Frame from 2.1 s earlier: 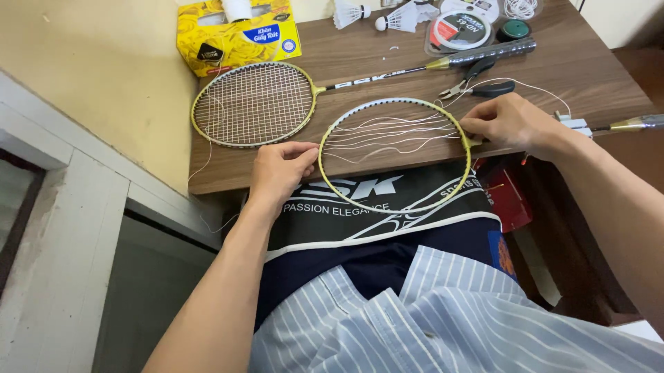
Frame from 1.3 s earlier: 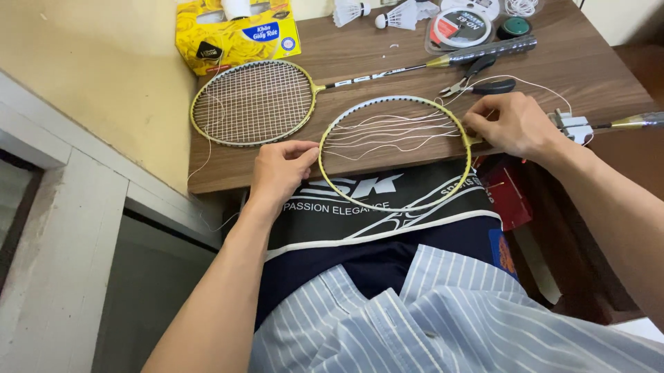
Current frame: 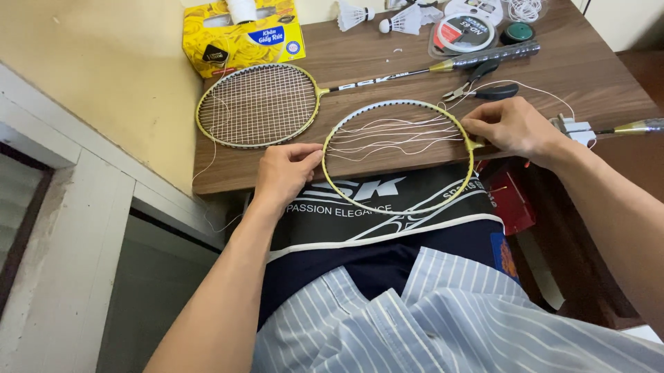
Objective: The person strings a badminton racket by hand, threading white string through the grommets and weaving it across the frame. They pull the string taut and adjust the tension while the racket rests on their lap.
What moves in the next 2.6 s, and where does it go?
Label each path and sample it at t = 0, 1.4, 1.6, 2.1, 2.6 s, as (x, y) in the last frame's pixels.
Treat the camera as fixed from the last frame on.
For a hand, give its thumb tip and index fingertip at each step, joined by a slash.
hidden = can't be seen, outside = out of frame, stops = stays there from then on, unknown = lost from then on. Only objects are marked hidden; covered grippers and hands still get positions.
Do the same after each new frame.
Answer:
left hand: (321, 154)/(321, 148) (313, 142)/(311, 155) (309, 137)/(307, 148) (316, 139)/(318, 145) (324, 140)/(325, 145)

